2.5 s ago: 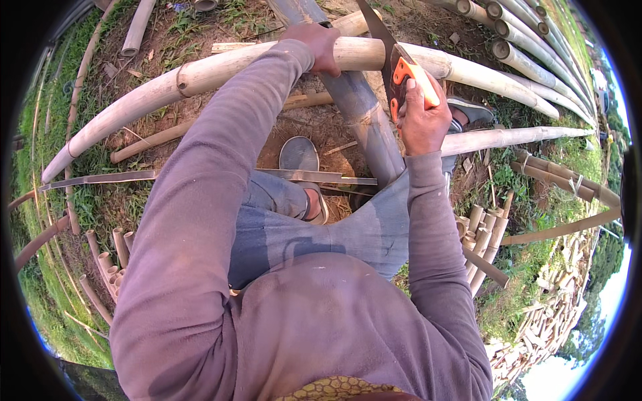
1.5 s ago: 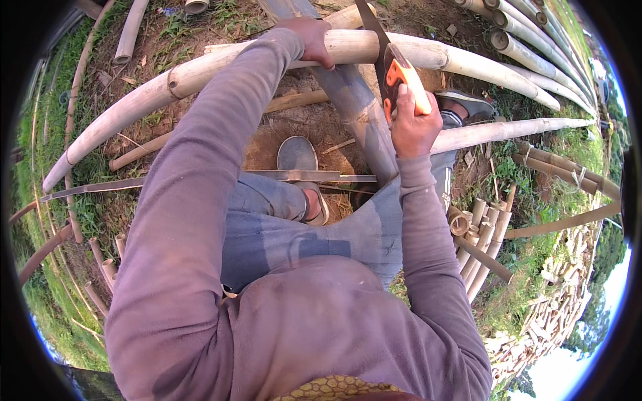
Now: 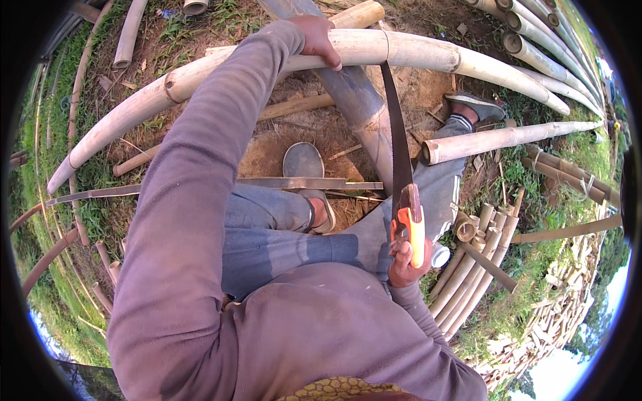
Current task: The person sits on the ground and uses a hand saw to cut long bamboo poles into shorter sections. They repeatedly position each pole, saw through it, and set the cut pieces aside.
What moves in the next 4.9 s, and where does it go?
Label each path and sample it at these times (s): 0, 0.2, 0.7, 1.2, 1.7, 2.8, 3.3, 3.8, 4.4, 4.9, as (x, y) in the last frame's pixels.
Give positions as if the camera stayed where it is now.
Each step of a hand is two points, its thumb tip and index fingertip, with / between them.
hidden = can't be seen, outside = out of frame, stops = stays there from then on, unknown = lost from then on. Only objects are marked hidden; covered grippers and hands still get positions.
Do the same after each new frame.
hand saw with orange handle: (402, 175) (402, 51) (407, 89) (402, 98) (406, 131) (402, 128) (398, 128) (416, 141) stops
long pale bamboo section: (189, 80) (193, 74) (197, 73) (184, 80) (182, 83) (174, 83) (180, 89) (204, 112) (219, 103) (290, 23)
grey-green bamboo pole: (476, 64) (485, 73) (491, 75) (482, 71) (480, 71) (479, 72) (474, 81) stops
left hand: (333, 67)/(329, 40) (337, 69)/(336, 38) (338, 70)/(337, 38) (332, 71)/(332, 39) (330, 71)/(330, 39) (328, 70)/(328, 41) (330, 79)/(325, 43) (214, 91)/(181, 55) (183, 118)/(193, 106) outside/(259, 3)
right hand: (404, 222)/(409, 215) (407, 83)/(410, 89) (416, 138)/(419, 138) (411, 138)/(412, 139) (411, 177)/(414, 173) (401, 167)/(406, 164) (387, 179)/(406, 169) (363, 120)/(361, 74) (439, 221)/(454, 188) (378, 249)/(396, 208)

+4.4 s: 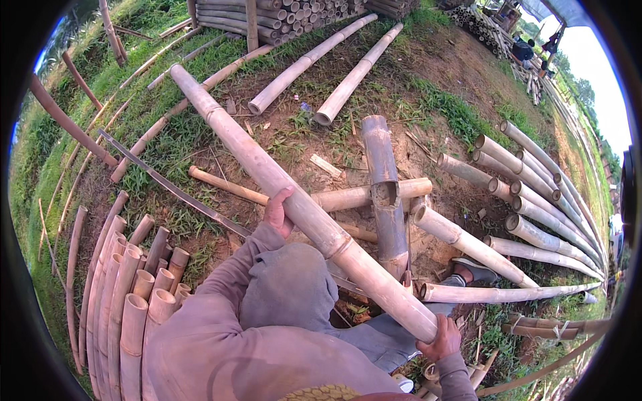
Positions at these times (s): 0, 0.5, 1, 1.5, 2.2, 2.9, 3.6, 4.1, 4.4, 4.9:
long pale bamboo section: (286, 195) (365, 166) (305, 90) stops
grey-green bamboo pole: (473, 247) (473, 247) (473, 247) (473, 247) (483, 252) (373, 209) (357, 174) (403, 193) stops
thin split bamboo measuring stick: (246, 192) (246, 192) (246, 192) (246, 192) (246, 192) (246, 192) (294, 210) (258, 204) (270, 178) (273, 164)
left hand: (286, 187)/(290, 184) (374, 147)/(360, 146) (271, 150)/(262, 143) (372, 225)/(386, 211) (400, 231)/(411, 211) (202, 169)/(223, 138) (286, 225)/(293, 206) (260, 214)/(268, 209) (265, 188)/(266, 171) (254, 168)/(260, 152)
right hand: (417, 341)/(436, 316) (364, 346)/(387, 323) (329, 200)/(341, 182) (356, 307)/(362, 298) (366, 302)/(368, 295) (421, 250)/(434, 222) (360, 192)/(370, 166) (340, 256)/(343, 236) (344, 233)/(347, 216) (332, 202)/(332, 182)

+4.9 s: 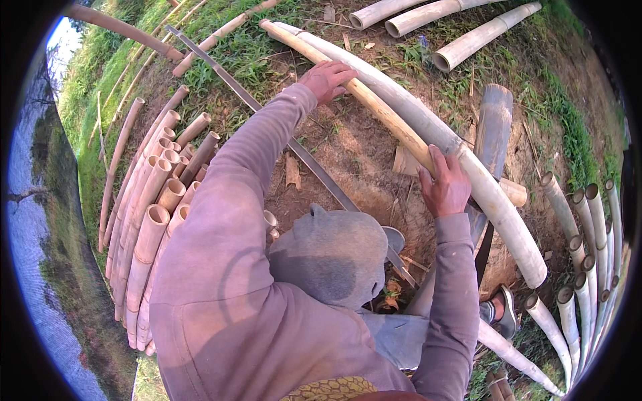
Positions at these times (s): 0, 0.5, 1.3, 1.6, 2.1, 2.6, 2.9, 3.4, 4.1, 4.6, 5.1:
hand saw with orange handle: (483, 251) (483, 251) (483, 251) (477, 304) (458, 345) (476, 304) (473, 291) (486, 271) (504, 270) (520, 274) (531, 264)
grey-green bamboo pole: (433, 128) (433, 128) (433, 128) (433, 128) (433, 128) (433, 128) (433, 128) (433, 128) (433, 128) (460, 170) (468, 174)
thin split bamboo measuring stick: (366, 97) (390, 102) (450, 157) (432, 147) (425, 145) (427, 149) (429, 155) (441, 166) (445, 254) stops
left hand: (342, 91)/(356, 74) (367, 98)/(381, 84) (391, 132)/(403, 117) (388, 130)/(399, 115) (395, 128)/(405, 113) (396, 129)/(405, 114) (393, 129)/(403, 114) (396, 132)/(406, 116) (371, 172)/(389, 150) (407, 157)/(429, 131) (443, 183)/(457, 151)
right hand: (422, 171)/(432, 148) (445, 171)/(466, 146) (502, 234)/(523, 210) (451, 320)/(466, 324) (426, 373)/(425, 369) (432, 312)/(439, 314) (428, 305)/(436, 307) (439, 290)/(445, 292) (454, 275)/(463, 277) (465, 283)/(488, 280) (478, 272)/(500, 269)

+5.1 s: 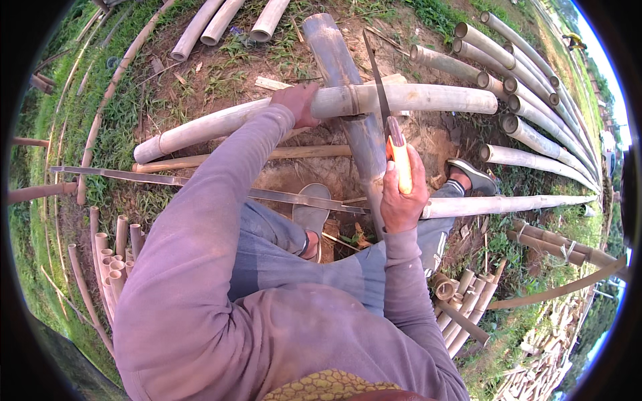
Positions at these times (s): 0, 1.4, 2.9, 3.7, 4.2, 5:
hand saw with orange handle: (388, 115) (393, 187) (395, 134) (396, 137) (404, 175) (384, 80)
right hand: (392, 165)/(410, 147) (398, 238)/(416, 218) (408, 189)/(416, 182) (410, 193)/(414, 190) (407, 222)/(411, 216) (394, 116)/(402, 116)

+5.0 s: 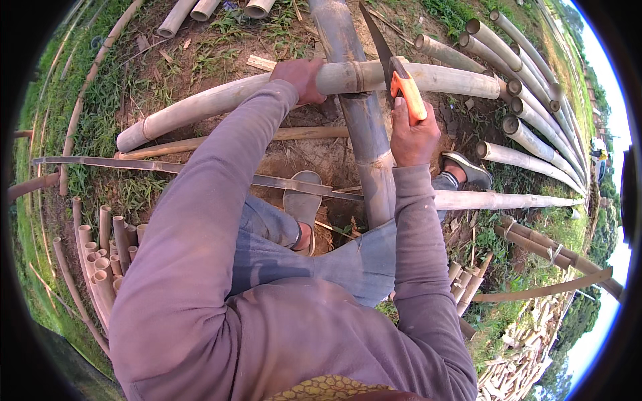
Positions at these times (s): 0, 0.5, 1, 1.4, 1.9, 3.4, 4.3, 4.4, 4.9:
hand saw with orange handle: (392, 68) (392, 68) (395, 87) (405, 172) (408, 162) (394, 79) (403, 115) (394, 65) (401, 86)
right hand: (398, 107)/(406, 107) (396, 108)/(405, 109) (400, 139)/(408, 137) (404, 226)/(411, 221) (412, 214)/(420, 206) (402, 118)/(412, 119) (413, 160)/(419, 158) (402, 100)/(410, 103) (414, 124)/(422, 125)

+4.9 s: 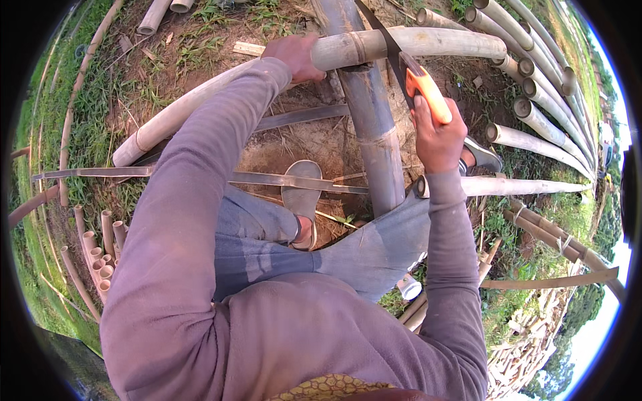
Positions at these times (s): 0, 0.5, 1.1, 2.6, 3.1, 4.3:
hand saw with orange handle: (403, 65) (396, 53) (394, 53) (402, 62) (411, 114) (401, 38)
grey-green bamboo pole: (326, 52) (325, 50) (332, 51) (338, 41) (335, 41) (342, 48)
left hand: (319, 74)/(309, 46) (319, 72)/(314, 41) (325, 69)/(317, 42) (328, 61)/(326, 30) (326, 63)/(321, 35) (330, 68)/(324, 39)
right hand: (419, 108)/(428, 108) (400, 86)/(417, 77) (404, 98)/(413, 95) (410, 103)/(417, 105) (414, 155)/(420, 156) (409, 105)/(416, 106)

